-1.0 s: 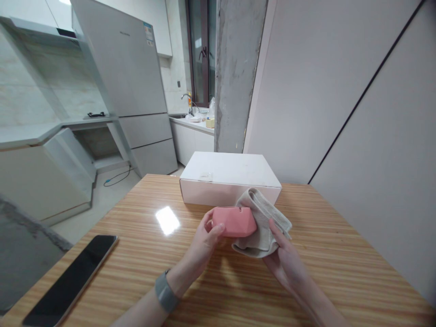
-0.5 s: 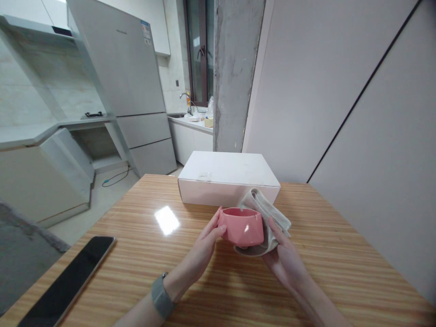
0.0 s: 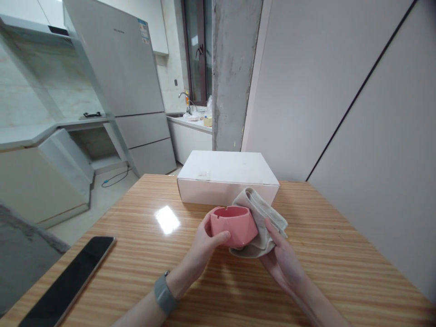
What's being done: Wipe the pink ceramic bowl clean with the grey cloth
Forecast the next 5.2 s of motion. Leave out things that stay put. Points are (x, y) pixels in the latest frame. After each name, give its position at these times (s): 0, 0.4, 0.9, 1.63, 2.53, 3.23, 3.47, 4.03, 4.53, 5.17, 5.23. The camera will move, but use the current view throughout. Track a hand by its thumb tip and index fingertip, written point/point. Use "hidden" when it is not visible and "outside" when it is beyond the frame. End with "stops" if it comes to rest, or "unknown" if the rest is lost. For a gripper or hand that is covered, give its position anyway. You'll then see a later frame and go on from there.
pink ceramic bowl: (234, 226) (239, 225) (241, 230) (239, 225) (236, 238) (238, 244) (231, 233) (230, 233) (224, 228) (233, 230) (232, 230)
grey cloth: (263, 223) (265, 220) (266, 218) (265, 219) (258, 226) (258, 224) (256, 225) (257, 226) (250, 231) (257, 225) (257, 224)
left hand: (229, 232)/(224, 208) (225, 227)/(227, 208) (236, 245)/(228, 209) (227, 226)/(220, 209) (233, 235)/(234, 216) (224, 227)/(242, 232) (216, 219)/(234, 218) (213, 214)/(238, 222) (206, 212)/(228, 218) (222, 223)/(233, 221) (222, 224)/(230, 220)
right hand: (263, 216)/(250, 210) (264, 215)/(252, 209) (265, 215)/(252, 210) (262, 217)/(253, 212) (256, 240)/(247, 222) (257, 230)/(248, 220) (256, 230)/(247, 220) (257, 225)/(244, 217) (254, 227)/(240, 225) (257, 220)/(243, 219) (258, 220)/(243, 218)

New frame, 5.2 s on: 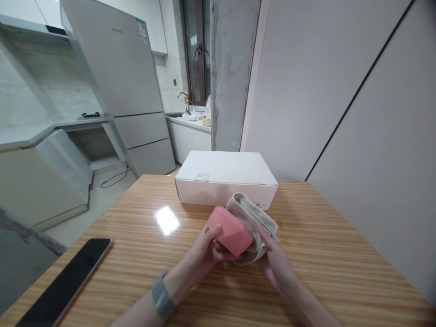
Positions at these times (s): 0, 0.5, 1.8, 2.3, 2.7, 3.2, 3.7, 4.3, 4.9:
left hand: (220, 225)/(228, 221) (225, 227)/(217, 211) (230, 233)/(218, 210) (229, 234)/(223, 214) (233, 240)/(218, 211) (230, 232)/(217, 209) (238, 247)/(222, 215) (222, 224)/(217, 209) (230, 231)/(217, 212)
right hand: (255, 221)/(241, 219) (257, 222)/(244, 220) (260, 222)/(250, 217) (260, 221)/(248, 220) stops

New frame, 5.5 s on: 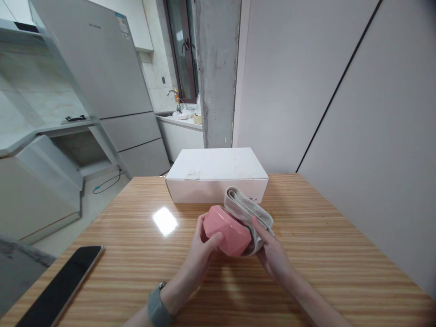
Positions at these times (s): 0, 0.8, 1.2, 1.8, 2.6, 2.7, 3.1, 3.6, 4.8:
pink ceramic bowl: (227, 231) (223, 232) (218, 229) (224, 229) (224, 229) (223, 228) (210, 215) (206, 214) (294, 222)
grey cloth: (251, 218) (248, 229) (249, 225) (245, 226) (246, 226) (245, 226) (242, 226) (283, 279) (339, 309)
left hand: (221, 231)/(216, 214) (221, 234)/(211, 208) (199, 218)/(214, 209) (221, 234)/(219, 208) (226, 236)/(214, 211) (229, 239)/(211, 209) (219, 231)/(194, 195) (212, 221)/(196, 198) (315, 238)/(289, 207)
right hand: (253, 215)/(239, 211) (242, 231)/(235, 217) (246, 221)/(238, 212) (243, 227)/(233, 218) (249, 227)/(234, 226) (250, 225)/(234, 224) (254, 210)/(239, 210) (284, 242)/(262, 239) (344, 291)/(320, 256)

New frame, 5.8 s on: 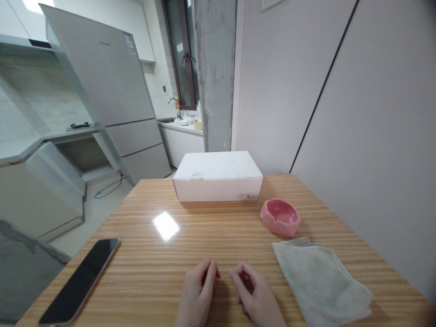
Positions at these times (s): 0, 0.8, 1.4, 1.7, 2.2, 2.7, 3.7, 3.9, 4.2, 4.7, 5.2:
left hand: (216, 262)/(218, 283) (219, 268)/(221, 287) stops
right hand: (227, 270)/(233, 286) (231, 275)/(237, 294) (231, 275)/(236, 294) (231, 275)/(237, 294) (230, 275)/(236, 294) (234, 271)/(229, 279) (232, 272)/(231, 290) (232, 272)/(232, 292) (231, 273)/(229, 289) stops

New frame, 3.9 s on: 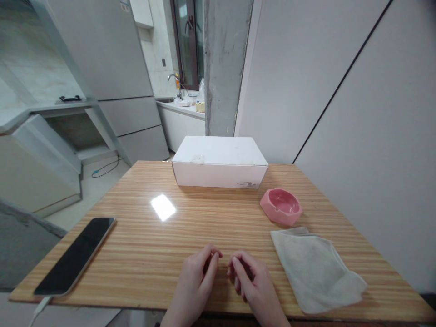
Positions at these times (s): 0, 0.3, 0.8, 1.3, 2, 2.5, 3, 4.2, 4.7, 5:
pink ceramic bowl: (281, 207) (281, 207) (281, 207) (281, 207) (281, 207) (281, 207) (285, 207) (166, 196) (162, 197) (165, 199)
left hand: (218, 255)/(223, 263) (219, 254)/(224, 263) (219, 255)/(224, 264) (219, 255)/(224, 264) (219, 255)/(224, 263) (221, 254)/(227, 256) (299, 234)/(275, 185) (174, 202)/(160, 185) (171, 202)/(151, 183) unknown
right hand: (231, 257)/(229, 274) (230, 257)/(226, 271) (230, 258)/(225, 268) (230, 258)/(225, 268) (230, 258)/(225, 268) (232, 259)/(226, 267) (235, 262)/(231, 271) (234, 258)/(231, 270) (277, 280)/(272, 270) (341, 285)/(364, 282)

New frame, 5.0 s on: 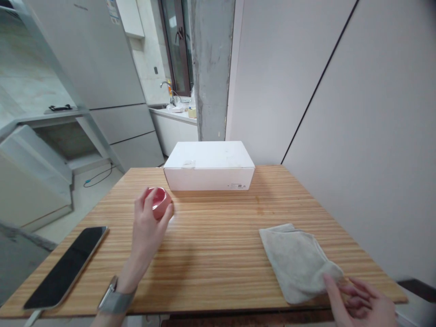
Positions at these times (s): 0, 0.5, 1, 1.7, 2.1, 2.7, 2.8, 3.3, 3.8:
grey cloth: (298, 262) (297, 260) (299, 261) (245, 277) stops
right hand: (321, 275)/(342, 270) (331, 266)/(338, 249) (314, 262)/(328, 243) (286, 250)/(275, 239) (277, 242)/(279, 245) (274, 247)/(278, 250) (274, 246)/(277, 251) (272, 234)/(272, 244) (279, 242)/(277, 244)

